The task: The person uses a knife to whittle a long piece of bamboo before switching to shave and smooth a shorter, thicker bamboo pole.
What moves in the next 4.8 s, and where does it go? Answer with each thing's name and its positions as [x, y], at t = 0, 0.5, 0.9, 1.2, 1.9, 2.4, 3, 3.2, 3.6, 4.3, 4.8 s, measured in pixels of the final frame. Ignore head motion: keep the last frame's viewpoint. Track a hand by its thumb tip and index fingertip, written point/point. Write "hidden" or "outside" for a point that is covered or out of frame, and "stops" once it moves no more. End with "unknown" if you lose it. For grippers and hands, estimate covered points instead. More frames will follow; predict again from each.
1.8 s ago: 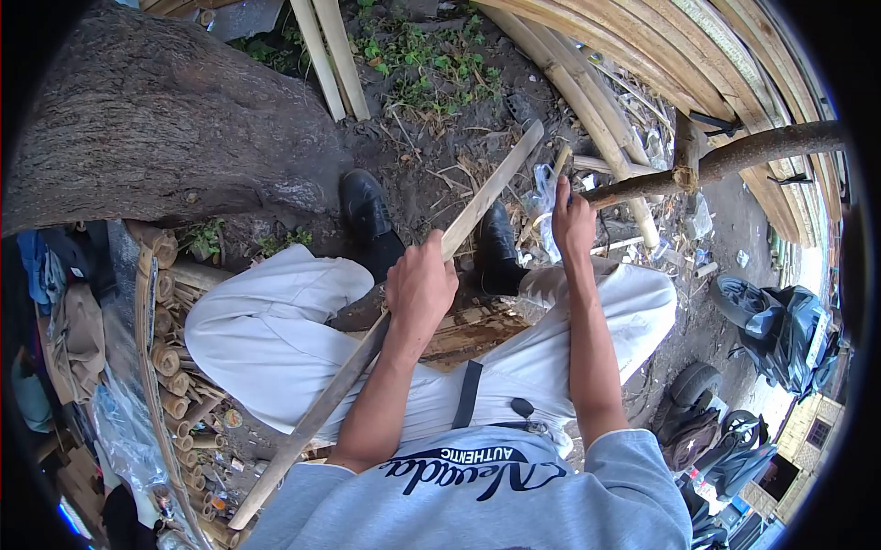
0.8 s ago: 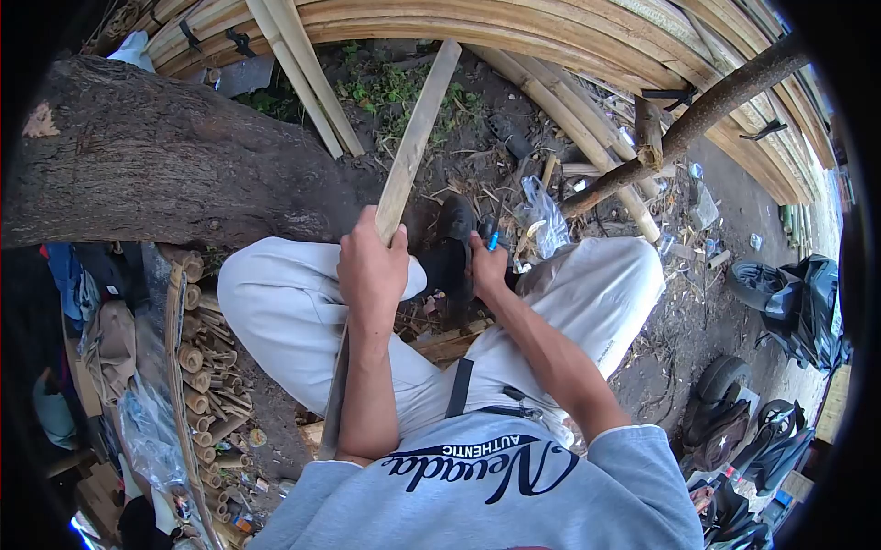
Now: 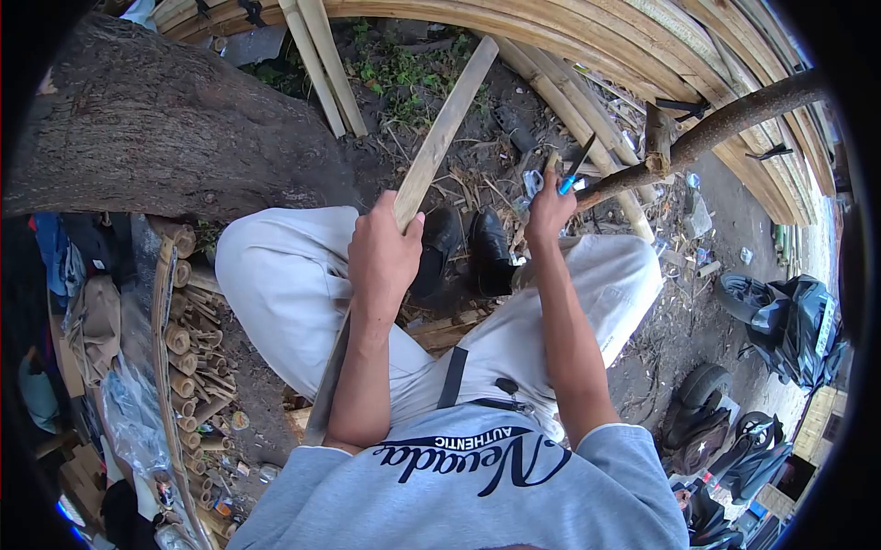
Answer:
long flat bamboo strip: [403, 213] [405, 214] [418, 214] [414, 219] [407, 191] [419, 164] [415, 153] [409, 158] [447, 195] [428, 212] [443, 221]
knife with blue handle: [570, 179] [453, 230] [544, 183] [440, 240] [437, 200] [515, 127] [513, 100] [496, 117] [614, 177] [608, 193] [604, 163]
left hand: [416, 216]/[396, 206] [415, 217]/[398, 213] [428, 223]/[410, 213] [428, 225]/[409, 216] [426, 192]/[406, 190] [438, 164]/[417, 156] [432, 161]/[408, 144] [428, 171]/[406, 152] [451, 218]/[432, 197] [426, 230]/[413, 216] [440, 240]/[431, 226]
right hand: [542, 169]/[537, 189] [443, 234]/[457, 243] [515, 182]/[513, 198] [434, 243]/[446, 253] [416, 200]/[417, 208] [490, 128]/[502, 147] [498, 109]/[503, 118] [487, 127]/[495, 135] [606, 182]/[614, 198] [613, 209]/[622, 207] [600, 179]/[610, 182]

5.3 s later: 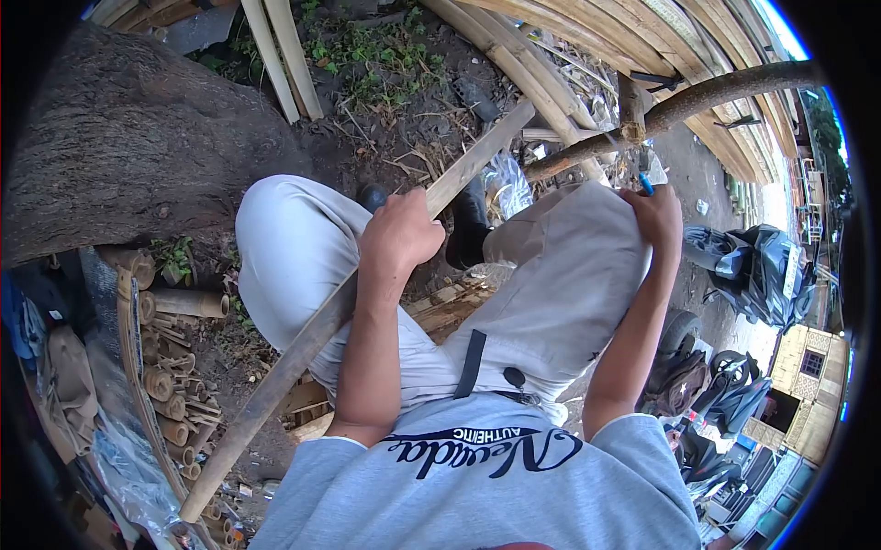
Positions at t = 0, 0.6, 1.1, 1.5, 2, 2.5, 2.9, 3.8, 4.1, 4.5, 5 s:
long flat bamboo strip: [432, 203] [427, 208] [420, 210] [428, 205] [455, 208] [421, 236] [430, 229] [430, 247] [425, 242] [428, 239] [433, 240]
knife with blue handle: [644, 180] [589, 113] [624, 152] [480, 183] [495, 181] [505, 165] [506, 164] [559, 158] [495, 193] [488, 194] [537, 162]
left hand: [427, 227]/[417, 210] [433, 226]/[412, 211] [424, 227]/[404, 217] [430, 225]/[413, 214] [458, 226]/[436, 211] [482, 255]/[485, 264] [452, 176]/[484, 199] [468, 214]/[486, 225] [461, 207]/[483, 213] [466, 207]/[487, 211] [473, 200]/[494, 210]
right hand: [623, 189]/[642, 202] [575, 130]/[587, 134] [598, 165]/[612, 179] [482, 183]/[497, 206] [479, 176]/[489, 202] [488, 161]/[492, 186] [493, 161]/[490, 188] [552, 159]/[553, 182] [504, 190]/[516, 207] [490, 192]/[503, 207] [540, 159]/[539, 183]

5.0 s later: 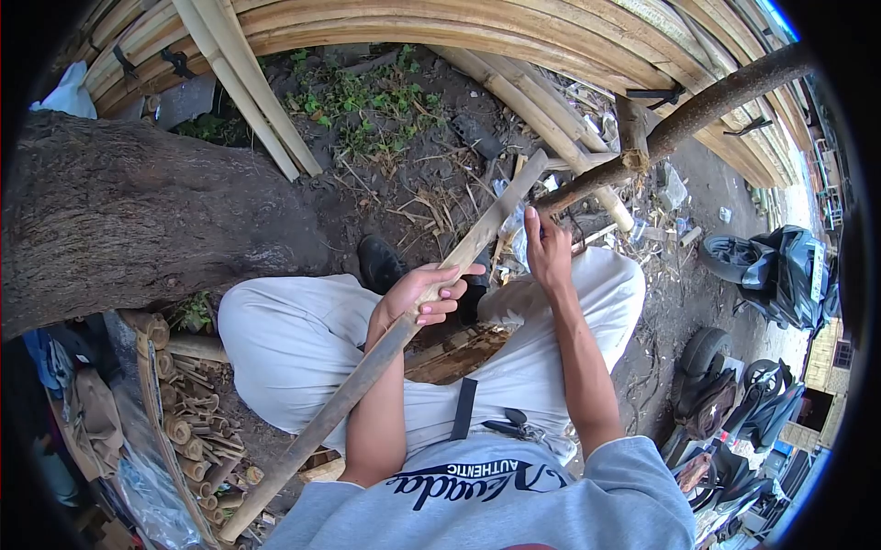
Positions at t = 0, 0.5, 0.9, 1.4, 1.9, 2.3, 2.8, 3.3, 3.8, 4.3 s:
long flat bamboo strip: [417, 308] [413, 304] [415, 304] [408, 309] [413, 310] [404, 323] [404, 322] [408, 325] [396, 332] [390, 331]
knife with blue handle: [527, 212] [480, 255] [524, 207] [491, 237] [494, 248] [486, 258] [491, 254] [534, 201] [489, 250] [498, 230]
left hand: [454, 265]/[481, 271] [445, 258]/[476, 260] [447, 253]/[480, 257] [439, 252]/[475, 255] [436, 247]/[477, 257] [428, 255]/[476, 266] [428, 251]/[477, 263] [436, 259]/[481, 271] [415, 255]/[467, 262] [410, 254]/[461, 260]
right hand: [529, 210]/[533, 233] [475, 259]/[496, 268] [521, 207]/[523, 229] [482, 245]/[502, 258] [491, 251]/[511, 263] [480, 263]/[506, 268] [478, 259]/[507, 259] [533, 203]/[536, 220] [486, 249]/[507, 252] [503, 236]/[516, 253]

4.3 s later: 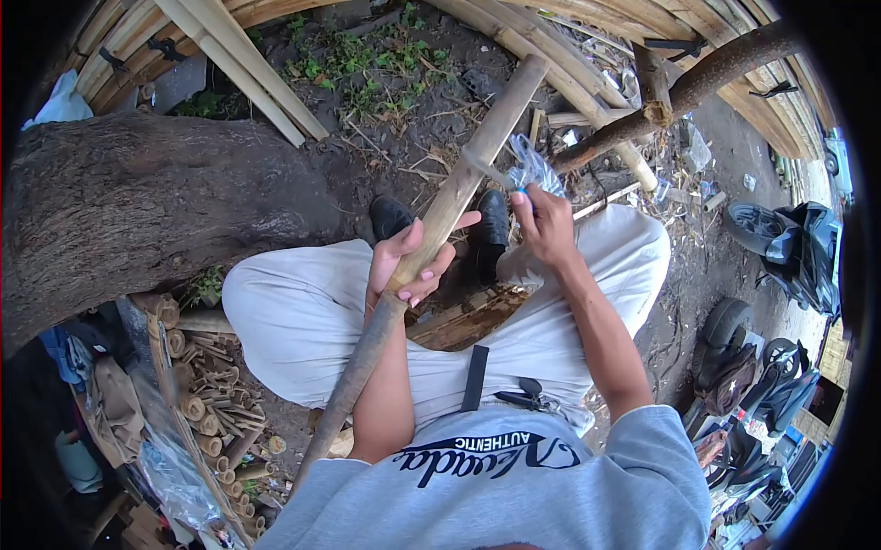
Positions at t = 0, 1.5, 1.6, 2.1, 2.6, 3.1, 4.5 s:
long flat bamboo strip: [395, 294] [409, 275] [412, 277] [409, 275] [414, 275] [411, 281] [406, 289]
knife with blue handle: [511, 184] [522, 159] [526, 144] [504, 179] [561, 131] [493, 204] [548, 163]
left hand: [413, 212]/[471, 216] [431, 203]/[479, 217] [434, 205]/[479, 219] [430, 203]/[479, 214] [441, 204]/[482, 217] [443, 206]/[487, 222] [448, 215]/[483, 232]
right hand: [516, 190]/[530, 208] [511, 164]/[533, 177] [526, 146]/[540, 166] [500, 181]/[515, 196] [555, 140]/[556, 166] [488, 207]/[507, 221] [547, 165]/[569, 183]

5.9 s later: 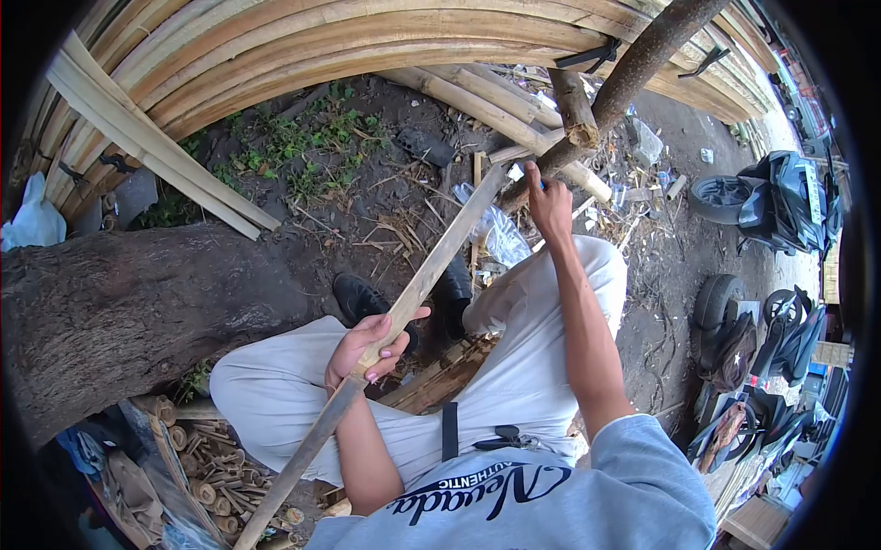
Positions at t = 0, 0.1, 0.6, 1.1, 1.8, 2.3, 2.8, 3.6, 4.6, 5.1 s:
long flat bamboo strip: [358, 375] [360, 376] [363, 370] [366, 370] [360, 379] [365, 377] [367, 384] [371, 365] [368, 412] [366, 416]
knife with blue handle: [531, 170] [526, 176] [508, 187] [499, 192] [531, 174] [478, 217] [514, 187] [461, 190] [462, 227] [457, 247]
left hand: [386, 313]/[424, 311] [385, 310]/[424, 308] [377, 303]/[430, 306] [371, 300]/[421, 297] [376, 310]/[423, 310] [382, 303]/[427, 308] [391, 313]/[429, 320] [455, 320]/[476, 329] [420, 293]/[413, 311] [430, 273]/[422, 275]
right hand: [530, 167]/[536, 191] [524, 172]/[529, 195] [506, 187]/[512, 209] [496, 191]/[507, 211] [525, 174]/[529, 198] [476, 222]/[500, 236] [508, 189]/[527, 204] [440, 198]/[468, 219] [444, 239]/[457, 258] [452, 249]/[476, 257]

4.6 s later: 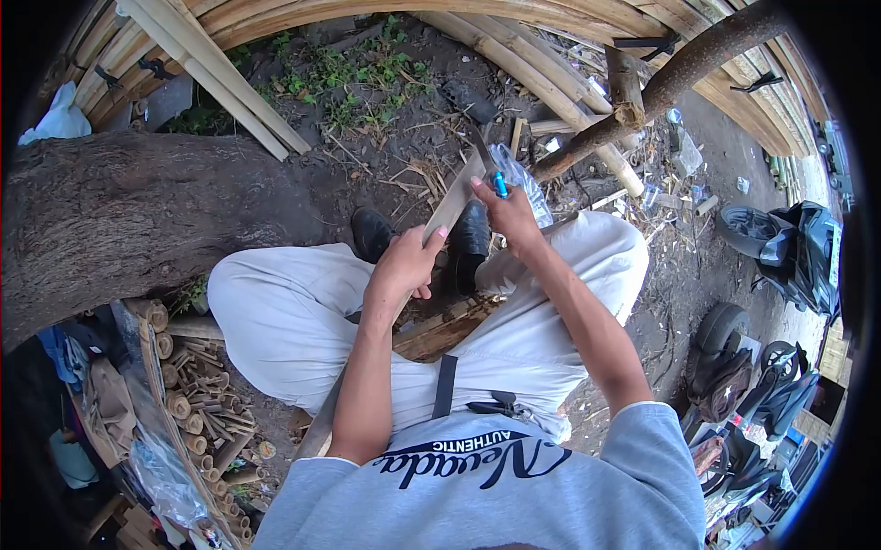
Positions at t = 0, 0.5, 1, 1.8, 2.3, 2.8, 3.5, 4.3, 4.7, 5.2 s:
knife with blue handle: [496, 175] [488, 191] [497, 184] [474, 197] [526, 146] [465, 204] [465, 197] [462, 200] [525, 157] [482, 188]
left hand: [442, 228]/[431, 248] [456, 211]/[446, 214] [457, 214]/[444, 219] [443, 211]/[430, 210] [460, 218]/[445, 222] [439, 204]/[431, 211] [438, 204]/[427, 210] [441, 205]/[430, 211] [455, 211]/[434, 206] [452, 214]/[434, 217]
right hand: [476, 182]/[485, 205] [482, 190]/[504, 206] [490, 184]/[519, 197] [462, 201]/[495, 212] [508, 138]/[529, 167] [457, 208]/[487, 217] [458, 198]/[483, 206] [455, 201]/[483, 213] [517, 152]/[532, 177] [475, 188]/[502, 203]

